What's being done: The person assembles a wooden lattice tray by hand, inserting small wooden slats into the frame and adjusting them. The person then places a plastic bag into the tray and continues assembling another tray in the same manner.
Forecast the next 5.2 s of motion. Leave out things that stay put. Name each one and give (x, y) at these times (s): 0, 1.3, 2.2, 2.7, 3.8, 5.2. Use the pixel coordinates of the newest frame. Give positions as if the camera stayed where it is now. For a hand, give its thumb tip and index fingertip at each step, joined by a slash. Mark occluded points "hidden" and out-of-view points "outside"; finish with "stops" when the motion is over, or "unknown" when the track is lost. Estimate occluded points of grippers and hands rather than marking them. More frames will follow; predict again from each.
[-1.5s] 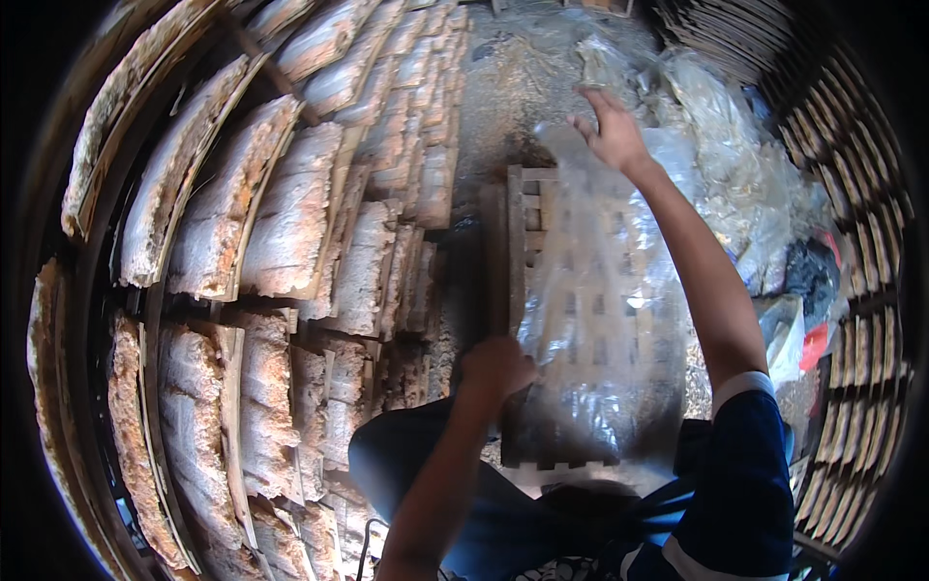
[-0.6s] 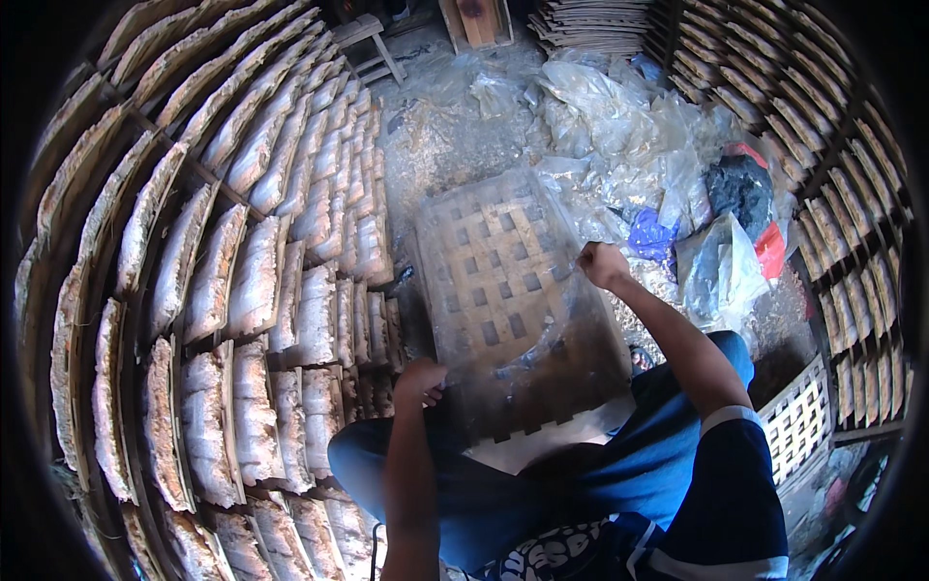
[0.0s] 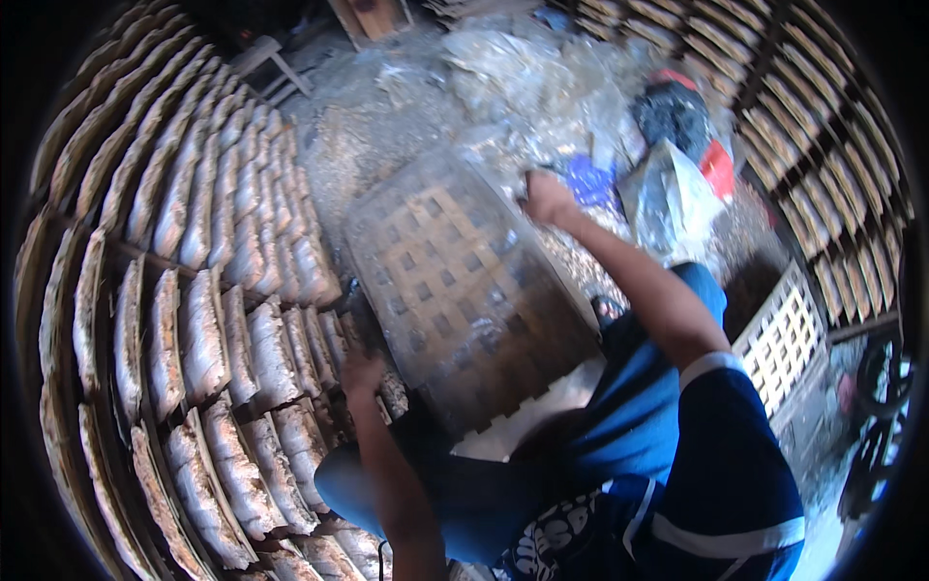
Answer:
woven bamboo lattice tray: (777, 344) (777, 344) (777, 344) (777, 344) (885, 308) (629, 73)
left hand: (376, 353)/(366, 355) (493, 333)/(485, 305) (429, 323)/(422, 299) (355, 292)/(323, 268) (325, 255)/(315, 228) (448, 249)/(447, 230)
right hand: (515, 199)/(524, 177) (659, 331)/(660, 328) (584, 318)/(583, 322) (700, 354)/(729, 335) unknown

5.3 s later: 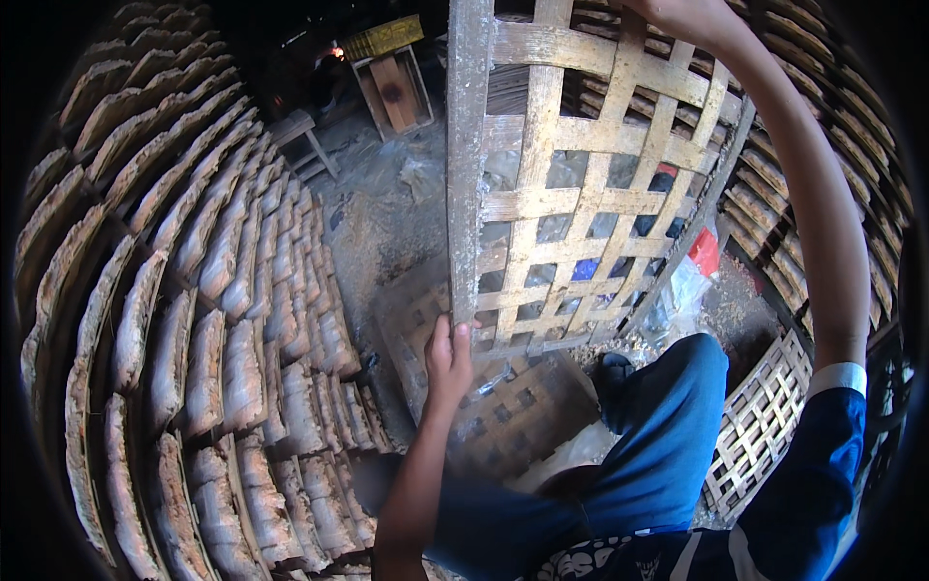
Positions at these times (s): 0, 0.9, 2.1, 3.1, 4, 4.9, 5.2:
woven bamboo lattice tray: (588, 189) (540, 220) (517, 252) (499, 258) (499, 262) (515, 249) (511, 249)
left hand: (463, 325)/(468, 319) (460, 334)/(457, 321) (456, 358)/(451, 352) (458, 356)/(453, 353) (462, 354)/(455, 343) stops
right hand: outside (496, 286)/(493, 252) (687, 179)/(676, 180) (589, 253)/(588, 233) (586, 252)/(587, 251) (607, 262)/(612, 247) (592, 257)/(598, 252)

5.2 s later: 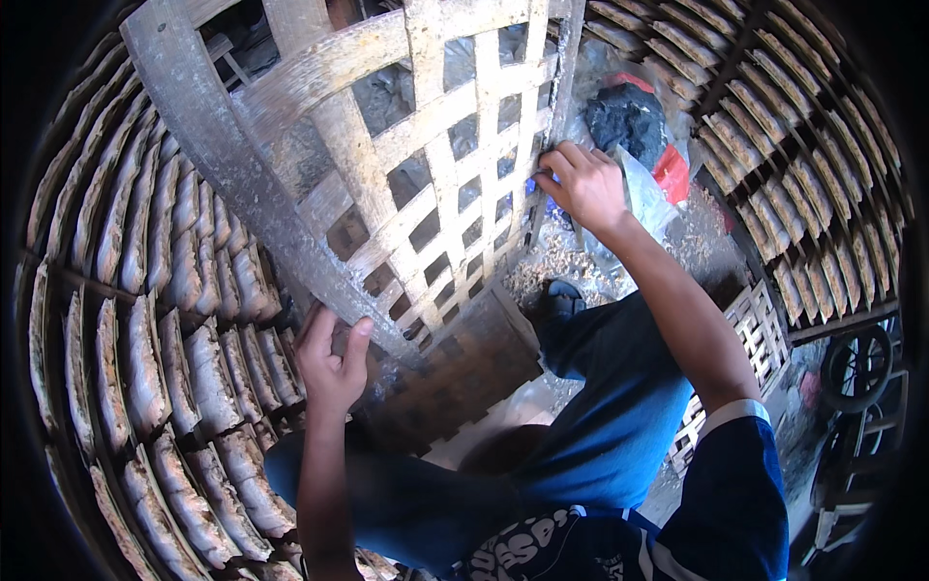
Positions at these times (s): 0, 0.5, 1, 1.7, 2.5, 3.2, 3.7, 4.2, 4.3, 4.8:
woven bamboo lattice tray: (436, 160) (432, 167) (431, 162) (450, 152) (479, 165) (465, 155) (467, 153) (473, 159) (477, 158) (446, 157)
left hand: (362, 320)/(354, 302) (366, 321)/(358, 307) (365, 320)/(356, 304) (374, 330)/(364, 306) (394, 336)/(380, 317) (381, 325)/(370, 307) (384, 326)/(373, 309) (390, 324)/(377, 308) (387, 323)/(374, 305) (376, 320)/(364, 301)
right hand: (543, 172)/(552, 168) (628, 132)/(631, 126) (582, 124)/(584, 114) (592, 110)/(608, 74) (587, 111)/(598, 104) (642, 125)/(651, 107) (588, 134)/(576, 109) (594, 131)/(590, 120) (595, 129)/(596, 119) (643, 136)/(655, 115)

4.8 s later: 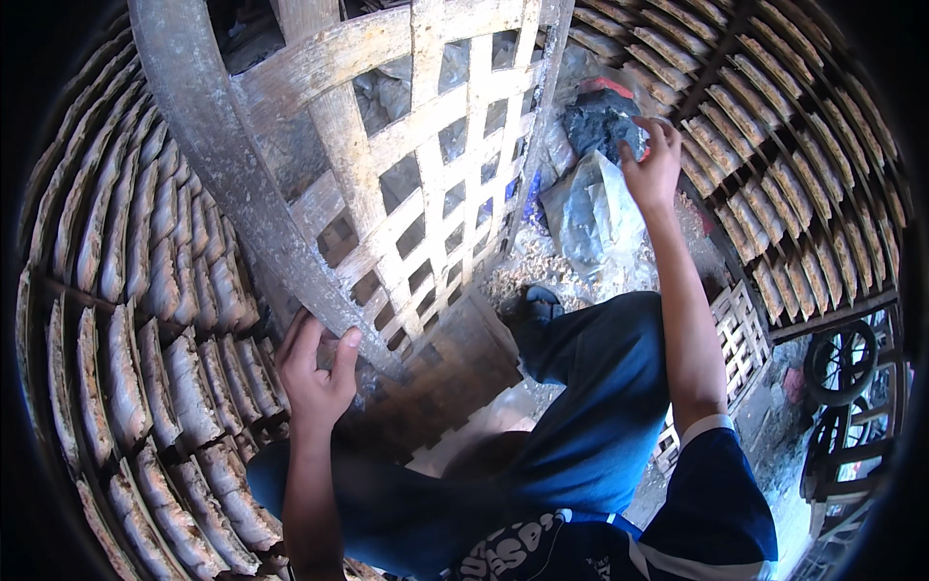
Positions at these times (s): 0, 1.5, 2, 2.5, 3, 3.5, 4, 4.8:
woven bamboo lattice tray: (424, 163) (409, 175) (421, 166) (426, 172) (407, 174) (418, 174) (407, 176) (412, 181)
left hand: (354, 329)/(342, 310) (348, 333)/(338, 314) (354, 332)/(342, 313) (357, 329)/(346, 308) (345, 322)/(337, 312) (351, 314)/(340, 297) (348, 318)/(338, 302) (345, 311)/(336, 299)
right hand: (623, 141)/(635, 120) (612, 140)/(618, 141) (527, 116)/(556, 115) (536, 109)/(553, 113) (566, 123)/(579, 125) (364, 290)/(355, 259) (364, 301)/(352, 291) (393, 268)/(393, 262)

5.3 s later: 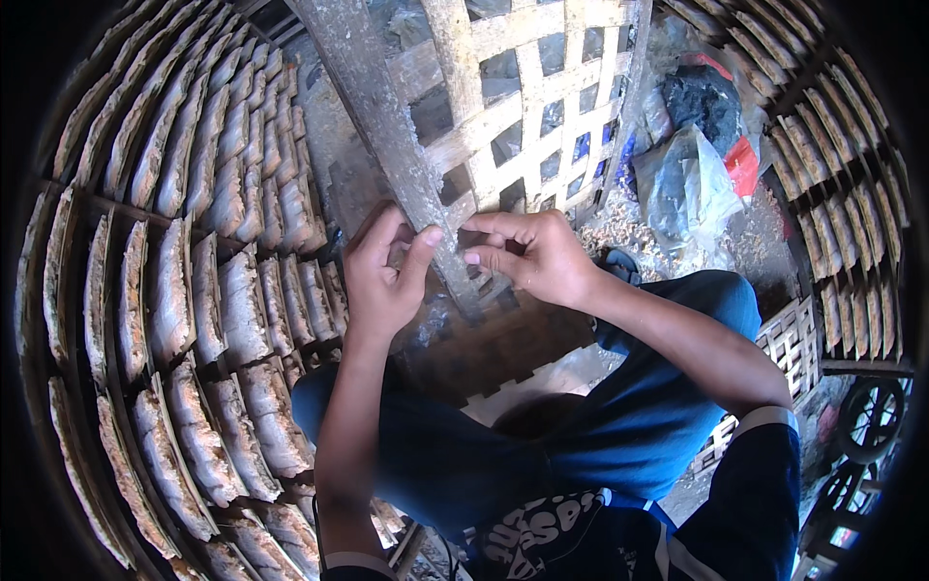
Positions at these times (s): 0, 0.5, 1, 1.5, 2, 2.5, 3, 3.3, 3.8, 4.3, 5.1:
woven bamboo lattice tray: (520, 113) (519, 114) (520, 111) (529, 111) (516, 109) (534, 82) (545, 79) (551, 82) (540, 78) (558, 72) (556, 76)
left hand: (434, 228)/(429, 216) (434, 229)/(427, 215) (430, 234)/(421, 224) (435, 227)/(428, 216) (429, 223)/(426, 211) (446, 232)/(434, 215) (452, 239)/(439, 222) (448, 240)/(435, 226) (446, 228)/(435, 218) (455, 234)/(442, 219) (454, 242)/(440, 222)
right hand: (476, 260)/(464, 226) (470, 256)/(461, 236) (467, 266)/(469, 256) (497, 245)/(503, 239) (729, 110)/(743, 103) (469, 202)/(461, 172) (483, 200)/(479, 188) (691, 82)/(694, 61) (708, 79)/(714, 93) (472, 166)/(473, 119) (461, 193)/(464, 174)

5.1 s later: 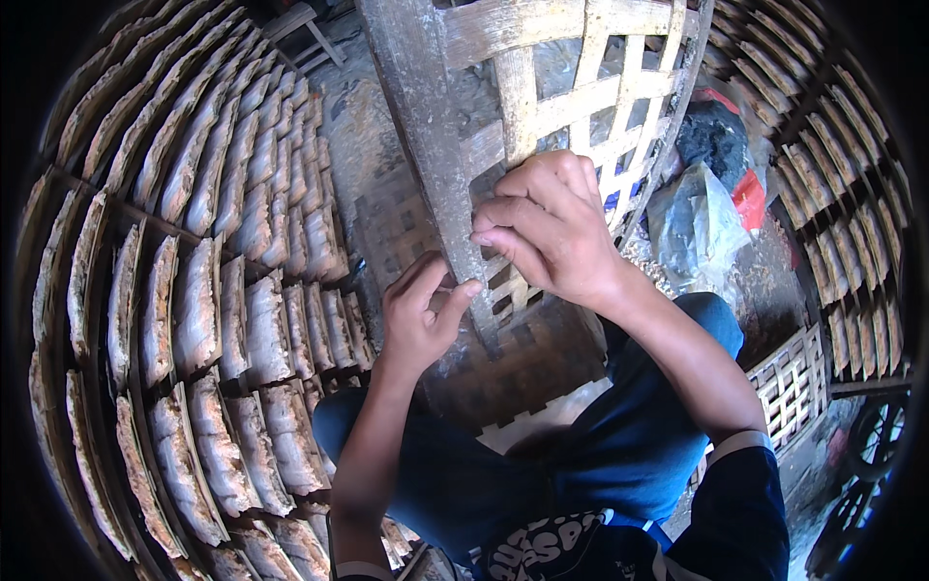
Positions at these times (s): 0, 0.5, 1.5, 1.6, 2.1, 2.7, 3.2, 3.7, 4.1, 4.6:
woven bamboo lattice tray: (569, 131) (562, 144) (525, 141) (527, 139) (522, 136) (488, 184) (452, 192) (443, 203) (470, 188) (484, 132)
left hand: (476, 282)/(464, 263) (461, 278)/(455, 264) (450, 274)/(445, 264) (451, 272)/(446, 264) (447, 266)/(442, 263) (379, 243)/(391, 228) (339, 254)/(359, 231) (369, 262)/(374, 236) (385, 272)/(387, 239) (447, 293)/(496, 203)
right hand: (485, 239)/(488, 223) (712, 136)/(724, 121) (644, 155)/(648, 149) (665, 153)/(670, 138) (614, 169)/(632, 147) (614, 142)/(619, 149) (591, 149)/(593, 153) (537, 179)/(549, 148) (501, 210)/(506, 182) (484, 313)/(520, 137)

